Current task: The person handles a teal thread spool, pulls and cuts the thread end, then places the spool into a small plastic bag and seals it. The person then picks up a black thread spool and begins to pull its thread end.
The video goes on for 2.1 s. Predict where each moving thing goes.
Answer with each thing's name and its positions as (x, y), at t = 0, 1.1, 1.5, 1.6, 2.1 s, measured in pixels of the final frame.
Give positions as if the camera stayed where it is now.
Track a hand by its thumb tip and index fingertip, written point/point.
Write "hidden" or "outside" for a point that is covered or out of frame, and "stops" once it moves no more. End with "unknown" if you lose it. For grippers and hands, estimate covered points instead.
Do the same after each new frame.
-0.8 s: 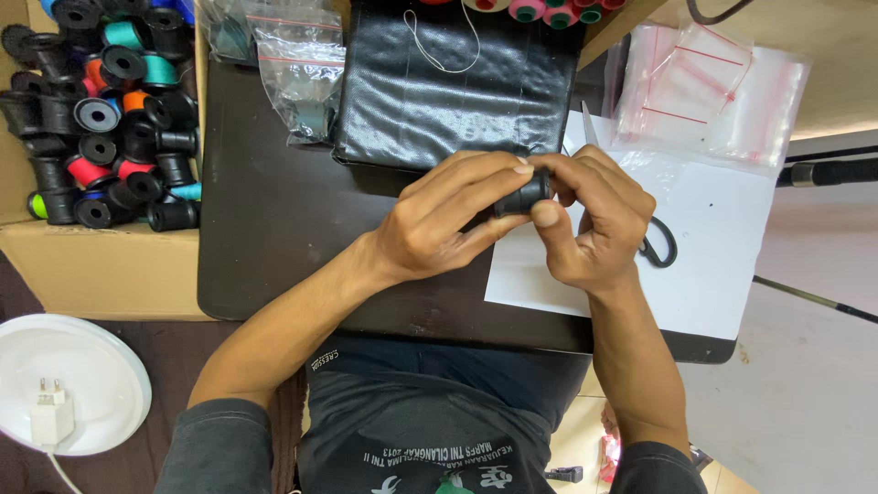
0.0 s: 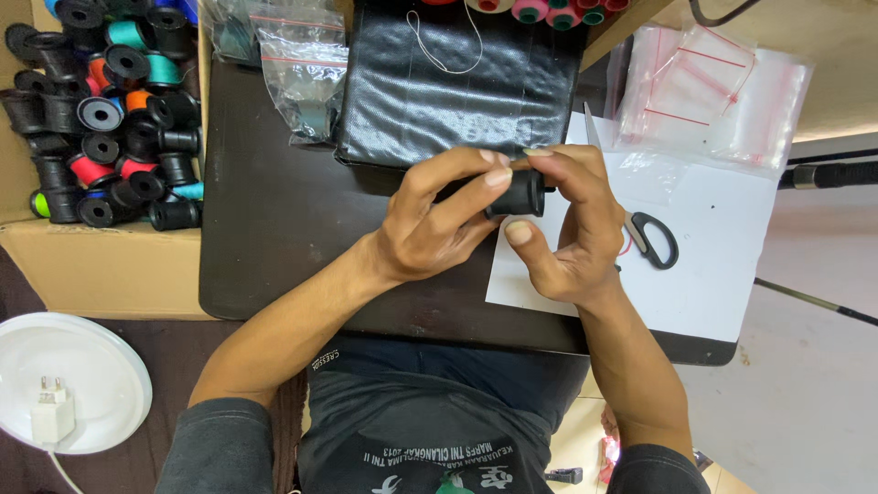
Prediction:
left hand: (514, 196)/(508, 173) (524, 221)/(527, 163) (517, 215)/(518, 154) (517, 216)/(518, 155) (519, 220)/(523, 167)
right hand: (514, 220)/(537, 153) (575, 199)/(550, 168) (556, 206)/(543, 196) (549, 206)/(539, 200) (557, 204)/(544, 208)

